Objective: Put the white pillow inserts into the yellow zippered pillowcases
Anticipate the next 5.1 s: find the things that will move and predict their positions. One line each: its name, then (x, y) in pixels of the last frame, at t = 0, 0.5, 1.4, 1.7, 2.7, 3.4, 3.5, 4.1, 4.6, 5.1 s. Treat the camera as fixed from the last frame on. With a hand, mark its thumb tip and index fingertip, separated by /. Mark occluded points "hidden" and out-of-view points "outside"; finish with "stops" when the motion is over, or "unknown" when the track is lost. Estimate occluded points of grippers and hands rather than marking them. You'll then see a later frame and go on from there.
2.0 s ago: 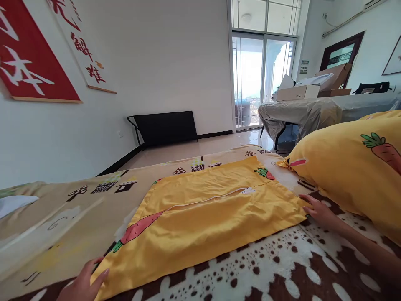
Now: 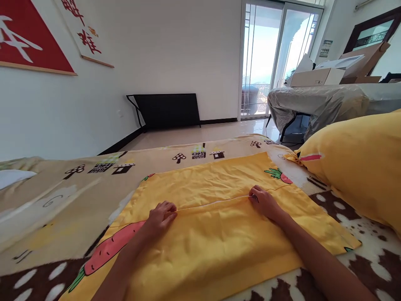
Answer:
yellow carrot-print pillowcase: (213, 222) (214, 223) (207, 224) (210, 219) (205, 225) (207, 223) (207, 222) (205, 222) (205, 225) (206, 222)
left hand: (176, 213)/(175, 215) (176, 210)/(179, 211) (115, 280)/(138, 250) (205, 238)/(211, 223) unknown
right hand: (251, 197)/(250, 199) (252, 194)/(250, 196) (293, 215)/(287, 201) (231, 228)/(228, 224) (244, 224)/(237, 207) (272, 208)/(267, 194) (276, 206)/(272, 192) (280, 204)/(278, 192) (204, 240)/(206, 216) (246, 232)/(245, 211)

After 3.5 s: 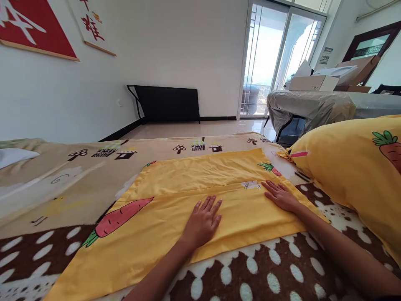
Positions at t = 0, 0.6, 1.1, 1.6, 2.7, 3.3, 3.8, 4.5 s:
left hand: (219, 216)/(222, 201) (227, 236)/(237, 218) (228, 236)/(234, 215) (228, 235)/(237, 217) unknown
right hand: (265, 193)/(262, 182) (268, 192)/(267, 182) (201, 213)/(204, 197) (237, 211)/(237, 196) (280, 207)/(279, 194) (227, 211)/(220, 199) (252, 189)/(249, 179) (259, 174)/(259, 169)

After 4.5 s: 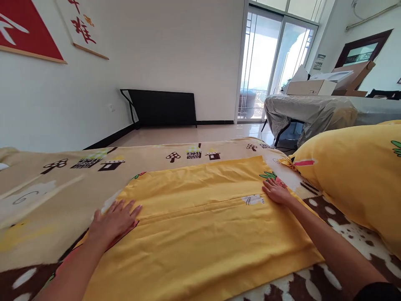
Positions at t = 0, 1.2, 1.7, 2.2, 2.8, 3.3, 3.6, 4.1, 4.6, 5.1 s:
left hand: (134, 208)/(137, 203) (162, 179)/(158, 173) (207, 179)/(207, 171) (207, 179)/(206, 171) (169, 181)/(169, 174) (143, 187)/(140, 180) stops
right hand: (262, 185)/(262, 179) (245, 169)/(245, 163) (210, 179)/(206, 173) (215, 178)/(212, 172) (250, 171)/(249, 166) (257, 170)/(256, 164) (220, 170)/(220, 162) (175, 184)/(178, 176) (218, 172)/(219, 166) (253, 168)/(254, 162)

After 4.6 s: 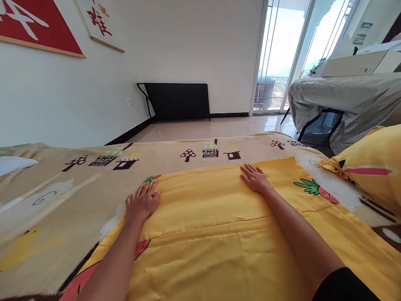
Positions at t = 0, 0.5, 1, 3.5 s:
yellow carrot-print pillowcase: (222, 230) (224, 230) (222, 231) (225, 250)
right hand: (242, 175)/(241, 167) (284, 171)/(284, 164) (286, 171)/(287, 163) (330, 222)/(320, 207)

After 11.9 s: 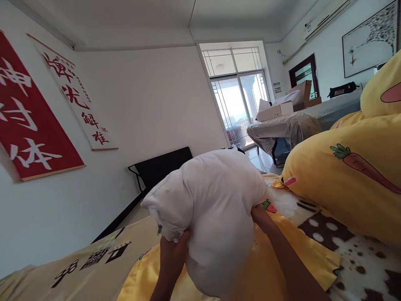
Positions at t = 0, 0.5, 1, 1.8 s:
yellow carrot-print pillowcase: (276, 255) (276, 255) (276, 255) outside
white pillow insert: (213, 213) (217, 228) (226, 228) (223, 235)
left hand: (188, 227)/(185, 221) (195, 258)/(199, 252) (213, 287)/(203, 239) (194, 265)/(197, 266)
right hand: (244, 210)/(240, 207) (231, 226)/(214, 200) (229, 238)/(224, 234) (208, 273)/(204, 271)

